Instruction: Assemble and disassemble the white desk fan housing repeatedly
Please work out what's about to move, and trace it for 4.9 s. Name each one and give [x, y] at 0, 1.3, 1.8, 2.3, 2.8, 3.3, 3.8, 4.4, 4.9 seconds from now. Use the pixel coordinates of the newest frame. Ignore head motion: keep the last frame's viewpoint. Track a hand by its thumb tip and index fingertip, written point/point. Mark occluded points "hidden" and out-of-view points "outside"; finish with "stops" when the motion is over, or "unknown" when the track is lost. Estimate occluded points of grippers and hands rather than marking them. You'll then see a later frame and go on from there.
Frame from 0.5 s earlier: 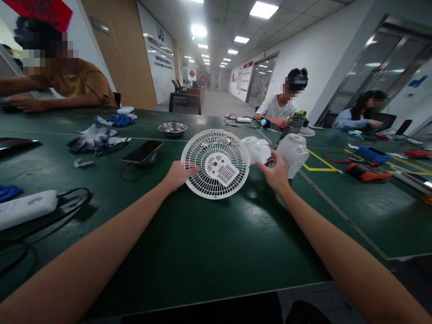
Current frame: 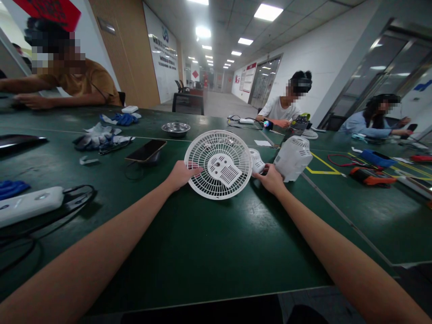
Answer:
white round fan grille with motor: [218, 165] [223, 165] [226, 157] [224, 160] [222, 169] [214, 174] stops
small white vented motor cover: [255, 163] [251, 160] [251, 160] [251, 160] [251, 160] [251, 160] [249, 160] stops
left hand: [203, 170]/[200, 170] [207, 168]/[202, 172] [207, 167]/[205, 172] [192, 151]/[205, 167] [205, 166]/[208, 169] [205, 163]/[205, 165] [203, 164]/[205, 165] stops
right hand: [253, 173]/[263, 165] [243, 171]/[233, 174] [248, 172]/[237, 171] [245, 176]/[251, 159] [236, 193]/[240, 167] [253, 169]/[266, 151] [249, 171]/[260, 157] [261, 161]/[251, 163] [260, 161]/[248, 164]

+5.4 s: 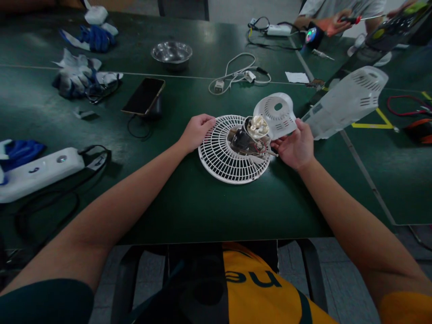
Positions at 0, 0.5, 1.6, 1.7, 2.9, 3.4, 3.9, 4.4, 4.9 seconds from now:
small white vented motor cover: [275, 115] [275, 114] [257, 123] [254, 126] [256, 136] [257, 133] [256, 134] [257, 130] [251, 133]
left hand: [215, 121]/[218, 123] [216, 120]/[218, 122] [217, 119]/[219, 121] [217, 119]/[219, 121] [243, 161]/[245, 129] [244, 159]/[246, 128] [243, 159]/[245, 129] [240, 146]/[241, 117] [243, 168]/[251, 106]
right hand: [297, 120]/[276, 118] [296, 118]/[276, 118] [262, 158]/[282, 120] [260, 159]/[280, 121] [257, 163]/[270, 121] [255, 161]/[269, 118] [254, 161]/[268, 120] [256, 165]/[271, 122] [257, 166]/[266, 122]

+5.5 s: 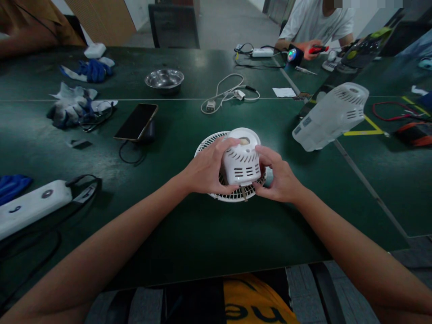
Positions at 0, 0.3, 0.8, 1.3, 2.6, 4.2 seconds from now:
white round fan grille with motor: [228, 167] [228, 167] [228, 167] [228, 167] [228, 167] [236, 157]
small white vented motor cover: [241, 157] [241, 158] [240, 158] [238, 158] [243, 155] [273, 131]
left hand: [236, 187]/[241, 142] [237, 192]/[240, 143] [230, 194]/[229, 139] [230, 193]/[225, 138] [241, 191]/[235, 140] [198, 143]/[202, 119]
right hand: [254, 184]/[255, 147] [255, 184]/[255, 147] [253, 183]/[254, 146] [251, 183]/[254, 146] [244, 170]/[244, 139] [264, 159]/[281, 129]

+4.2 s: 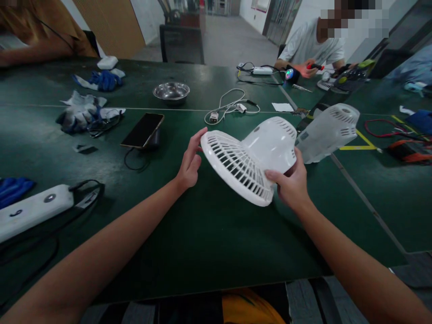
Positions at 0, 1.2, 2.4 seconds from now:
small white vented motor cover: [273, 146] hidden [289, 149]
left hand: [203, 154]/[207, 131] [218, 159]/[216, 159] [217, 159]/[217, 159]

